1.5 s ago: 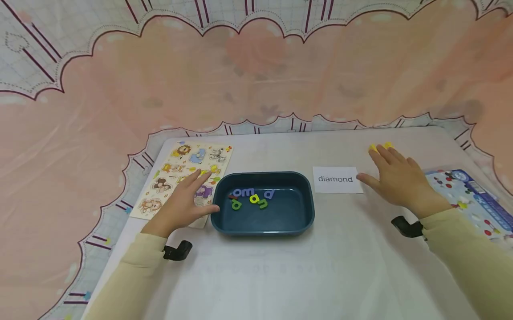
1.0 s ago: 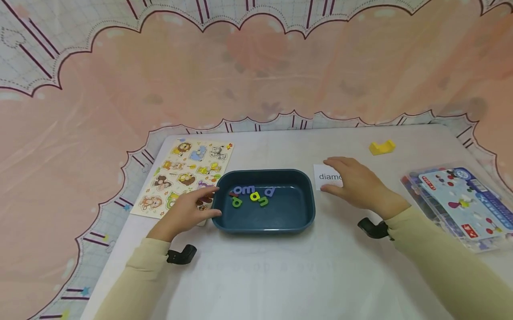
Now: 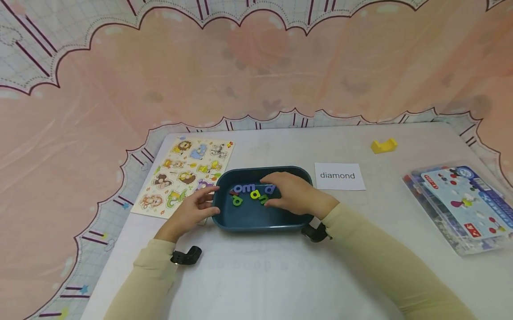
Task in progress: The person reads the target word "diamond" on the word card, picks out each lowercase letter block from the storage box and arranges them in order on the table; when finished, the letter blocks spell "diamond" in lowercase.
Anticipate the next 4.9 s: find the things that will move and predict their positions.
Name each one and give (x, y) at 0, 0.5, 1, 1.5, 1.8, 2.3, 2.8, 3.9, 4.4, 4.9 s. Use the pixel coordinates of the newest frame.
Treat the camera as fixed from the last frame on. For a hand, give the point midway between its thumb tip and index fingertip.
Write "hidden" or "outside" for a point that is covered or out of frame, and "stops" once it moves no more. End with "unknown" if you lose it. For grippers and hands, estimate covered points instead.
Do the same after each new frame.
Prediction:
green letter d block: (236, 201) (236, 201) (236, 201) (236, 201) (236, 201) (239, 203) (240, 206) (240, 206) (244, 193) (281, 174)
right hand: (258, 192) (255, 180) (240, 190) (231, 201) (234, 205) (236, 206) (236, 204) (234, 204) (240, 193) (277, 174)

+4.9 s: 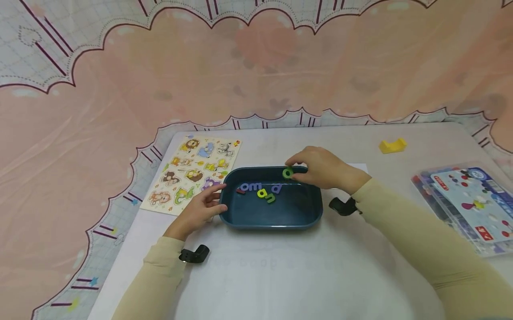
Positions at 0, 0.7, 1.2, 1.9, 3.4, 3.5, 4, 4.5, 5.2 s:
green letter d block: (288, 172) (328, 175) (337, 180) (334, 188) (330, 189) stops
right hand: (284, 173) (325, 174) (333, 180) (330, 185) (327, 185) (327, 184) (326, 186) (327, 178) (292, 175)

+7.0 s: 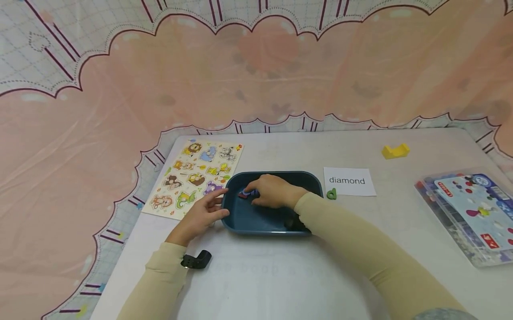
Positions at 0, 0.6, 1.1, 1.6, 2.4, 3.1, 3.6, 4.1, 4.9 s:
dark red letter i block: (243, 196) (242, 198) (242, 197) (242, 197) (243, 196) (256, 179) (290, 176) (320, 177) (342, 188)
right hand: (242, 199) (239, 203) (238, 203) (237, 202) (237, 202) (251, 182) (284, 178) (314, 178) (335, 188)

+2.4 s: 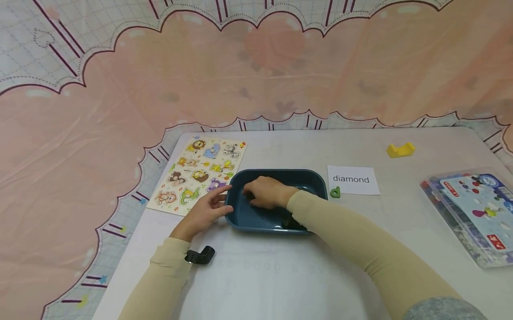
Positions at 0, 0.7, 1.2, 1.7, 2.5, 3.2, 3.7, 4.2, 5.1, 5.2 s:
dark red letter i block: (246, 194) (260, 177) (294, 174) (324, 175) (346, 187) (344, 189) stops
right hand: (241, 199) (255, 180) (288, 176) (318, 176) (339, 187) (337, 189) (337, 189) (337, 189) (331, 179) (327, 177)

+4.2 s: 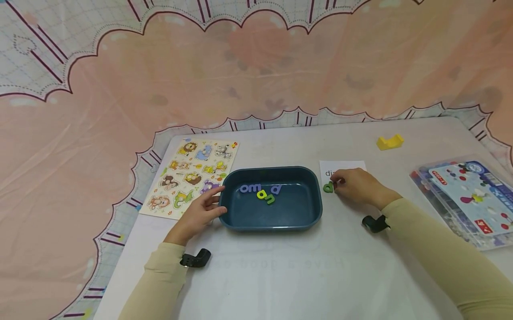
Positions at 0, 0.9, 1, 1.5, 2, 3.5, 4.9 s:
right hand: (329, 184) (323, 175) (319, 174) (289, 177) (269, 181) (253, 190) (255, 198)

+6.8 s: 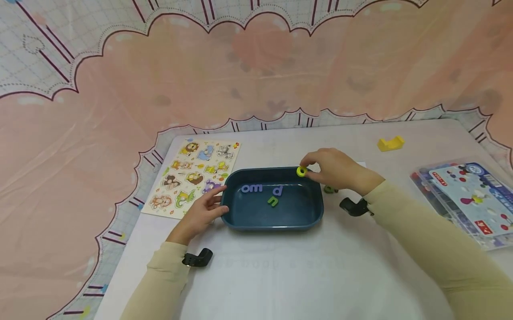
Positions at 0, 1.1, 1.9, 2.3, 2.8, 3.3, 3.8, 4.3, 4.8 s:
yellow letter a block: (301, 172) (345, 182) (343, 186) stops
right hand: (299, 171) (341, 181) (339, 185) (337, 186) (337, 186) (336, 186) (337, 183) (333, 168) (307, 170)

